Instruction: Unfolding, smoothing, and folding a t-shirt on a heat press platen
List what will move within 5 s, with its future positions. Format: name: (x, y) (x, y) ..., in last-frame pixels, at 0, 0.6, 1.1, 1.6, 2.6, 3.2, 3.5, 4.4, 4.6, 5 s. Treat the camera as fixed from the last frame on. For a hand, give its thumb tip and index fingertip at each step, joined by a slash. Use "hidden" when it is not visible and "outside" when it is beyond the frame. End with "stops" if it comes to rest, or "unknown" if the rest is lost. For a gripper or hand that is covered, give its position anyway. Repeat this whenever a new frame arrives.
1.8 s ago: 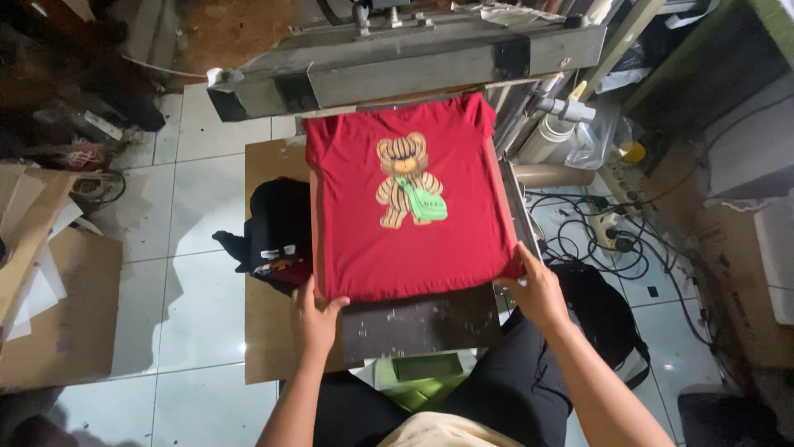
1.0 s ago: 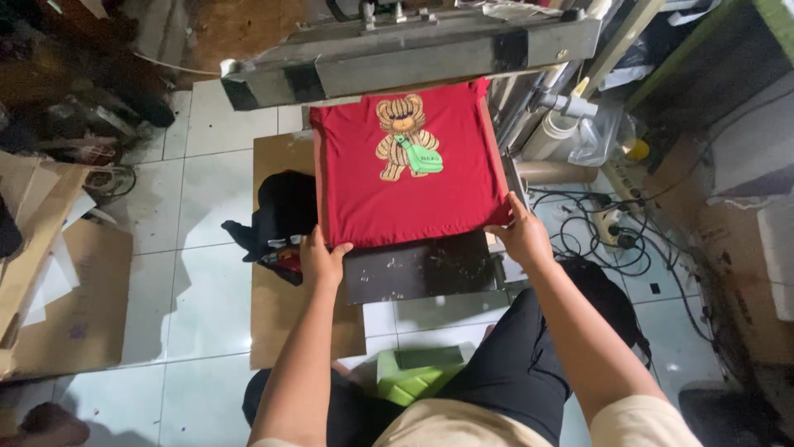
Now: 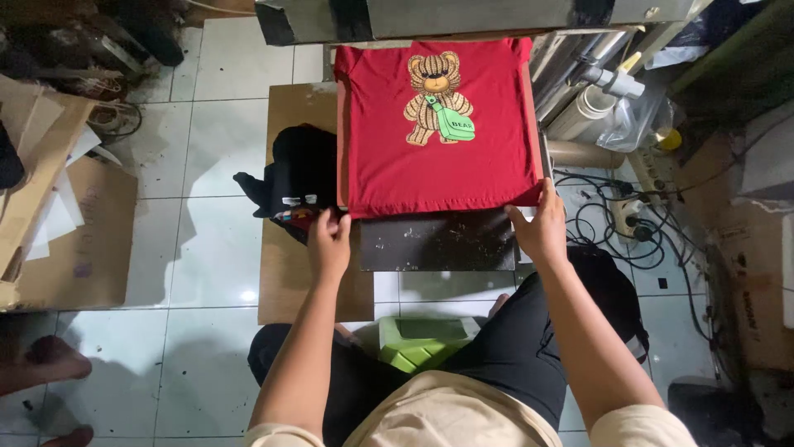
red t-shirt with bear print: (439, 127) (436, 128) (436, 128) (436, 128) (436, 128) (436, 128) (436, 128) (436, 128) (435, 149) (433, 155)
sliding lower platen with orange pad: (439, 129) (437, 131) (437, 131) (437, 131) (437, 131) (437, 131) (437, 131) (437, 131) (435, 151) (433, 156)
flat brown board: (288, 246) (288, 246) (288, 246) (304, 259) (305, 227) (310, 230) (308, 228) (292, 219) stops
left hand: (347, 216)/(330, 212) (363, 236)/(350, 223) (287, 251)/(284, 248) (272, 298)/(270, 299) (268, 266)/(267, 267) (271, 271)/(272, 270) (270, 266)/(268, 266) (372, 189)/(368, 179) (365, 158)/(361, 148) (359, 161)/(351, 149)
right hand: (507, 207)/(547, 178) (484, 216)/(502, 193) (373, 287)/(372, 281) (373, 307)/(372, 310) (372, 278)/(374, 284) (374, 278)/(375, 287) (373, 281)/(378, 288) (499, 191)/(502, 178) (502, 161)/(507, 149) (498, 167)/(504, 156)

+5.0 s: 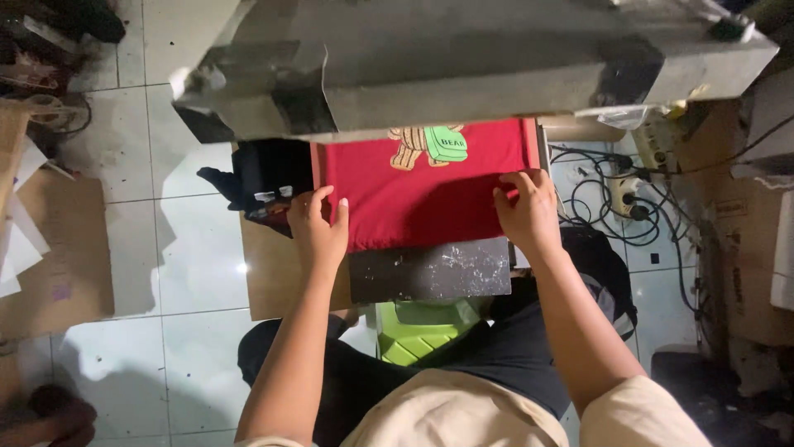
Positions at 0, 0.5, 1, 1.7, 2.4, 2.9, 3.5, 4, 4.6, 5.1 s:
red t-shirt with bear print: (424, 176) (425, 157) (425, 174) (429, 171) (428, 165) (429, 170) (442, 173) hidden hidden hidden
sliding lower platen with orange pad: (424, 176) (426, 162) (425, 175) (430, 175) (432, 183) (435, 189) (493, 182) stops
gray heat press lid with blue cloth-wrapped handle: (465, 68) (465, 68) (465, 68) (465, 68) (465, 68) (465, 68) (465, 68) (465, 68) outside outside
left hand: (342, 199)/(330, 187) (351, 212)/(338, 202) (351, 214)/(337, 203) (349, 212)/(330, 198) (338, 207)/(314, 208) (339, 207)/(316, 206) (409, 226)/(397, 198) (531, 104)/outside unknown
right hand: (497, 194)/(504, 182) (498, 201)/(507, 190) (498, 205)/(510, 190) (498, 201)/(514, 184) (509, 201)/(525, 189) (508, 203)/(528, 187) (468, 223)/(473, 202) (635, 137)/(656, 19) unknown

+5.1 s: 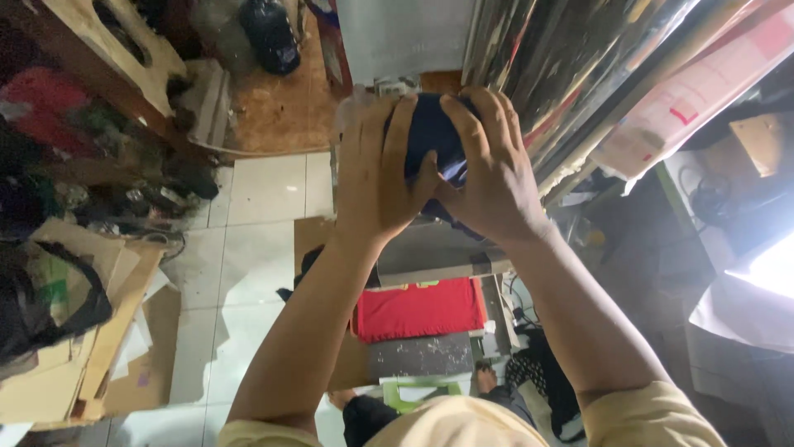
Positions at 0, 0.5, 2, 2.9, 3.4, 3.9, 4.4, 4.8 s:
gray heat press lid with blue cloth-wrapped handle: (427, 168) (424, 244) (424, 287) (422, 284) (423, 284) (426, 277) (418, 223) (418, 192)
left hand: (429, 150)/(414, 95) (436, 290)/(424, 253) (432, 355)/(423, 339) (430, 355)/(422, 339) (429, 355)/(422, 337) (430, 351)/(423, 328) (422, 244)/(410, 211) (418, 166)/(407, 128)
right hand: (435, 156)/(444, 94) (456, 288)/(454, 248) (446, 350)/(445, 337) (448, 347)/(445, 341) (446, 349)/(444, 339) (451, 348)/(452, 326) (453, 244)/(460, 210) (453, 167)/(464, 132)

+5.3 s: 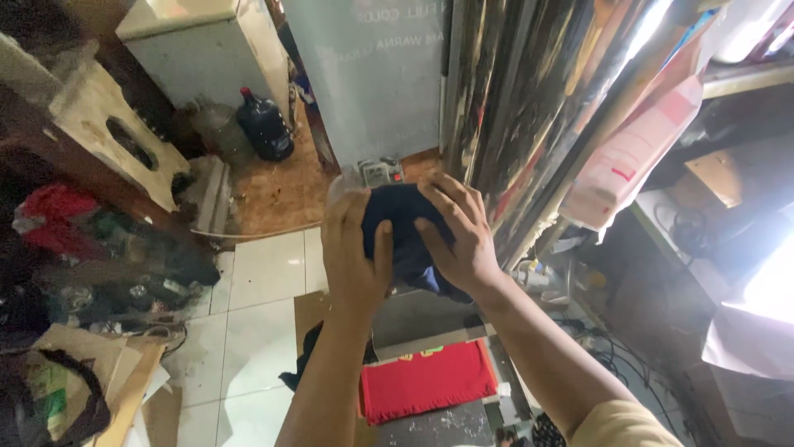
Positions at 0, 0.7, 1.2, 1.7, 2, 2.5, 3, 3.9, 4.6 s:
red t-shirt with bear print: (427, 379) (427, 379) (427, 379) (427, 379) (422, 375) (427, 398) (424, 419) (430, 423) (431, 435)
sliding lower platen with orange pad: (427, 380) (427, 380) (427, 380) (427, 380) (422, 371) (426, 386) (425, 399) (428, 381) (428, 381)
gray heat press lid with blue cloth-wrapped handle: (404, 246) (418, 335) stops
left hand: (384, 220)/(369, 190) (382, 318)/(374, 301) (405, 376)/(404, 369) (382, 399)/(373, 390) (375, 396)/(356, 398) (380, 430)/(368, 434) outside/(360, 440) (370, 425)/(371, 431) (377, 434)/(377, 437)
right hand: (417, 219)/(421, 186) (444, 300)/(447, 279) (450, 367)/(446, 357) (478, 378)/(481, 370) (483, 367)/(493, 366) (494, 402)/(505, 400) (496, 425)/(510, 406) (491, 400)/(494, 399) (491, 420)/(491, 413)

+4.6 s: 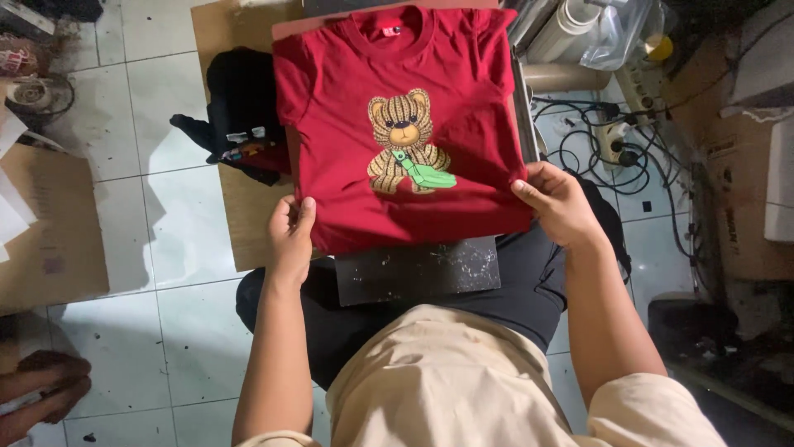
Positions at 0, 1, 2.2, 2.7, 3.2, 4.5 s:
red t-shirt with bear print: (404, 134) (418, 166) (453, 147) (442, 150) (432, 153) (435, 96)
left hand: (316, 195)/(317, 200) (303, 200)/(298, 192) (292, 187)/(281, 179) (301, 192)/(284, 166) (303, 195)/(306, 181) (210, 94)/(210, 85)
right hand: (504, 183)/(506, 175) (525, 174)/(533, 169) (533, 164)/(544, 155) (540, 162)/(538, 150) (541, 165)/(535, 154) (650, 23)/(663, 21)

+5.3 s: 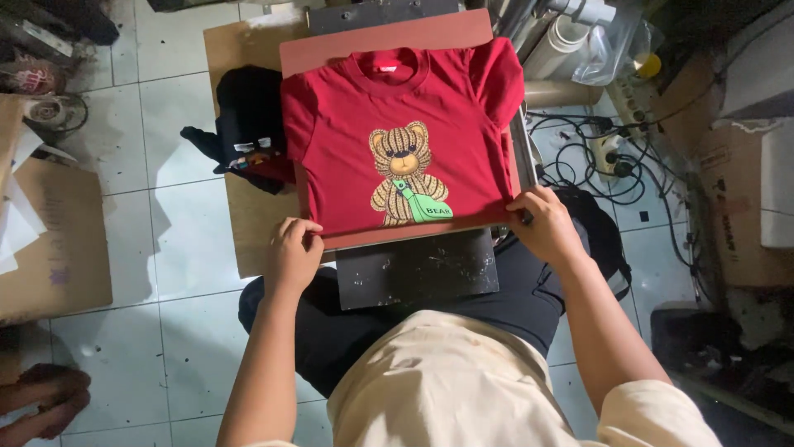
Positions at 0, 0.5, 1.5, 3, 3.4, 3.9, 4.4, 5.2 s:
red t-shirt with bear print: (403, 143) (402, 136) (404, 143) (405, 140) (411, 145) (406, 107) (411, 137) (406, 77)
left hand: (315, 237)/(317, 232) (404, 203)/(405, 168) (326, 209)/(313, 207) (300, 162)/(297, 165) (252, 119)/(255, 114) (293, 166)/(295, 168) (277, 174)/(272, 169) (255, 149)/(262, 154)
right hand: (509, 218)/(512, 207) (418, 209)/(410, 166) (500, 184)/(512, 183) (511, 136)/(511, 132) (568, 84)/(575, 71) (532, 137)/(532, 132) (544, 148)/(560, 120) (583, 108)/(578, 121)

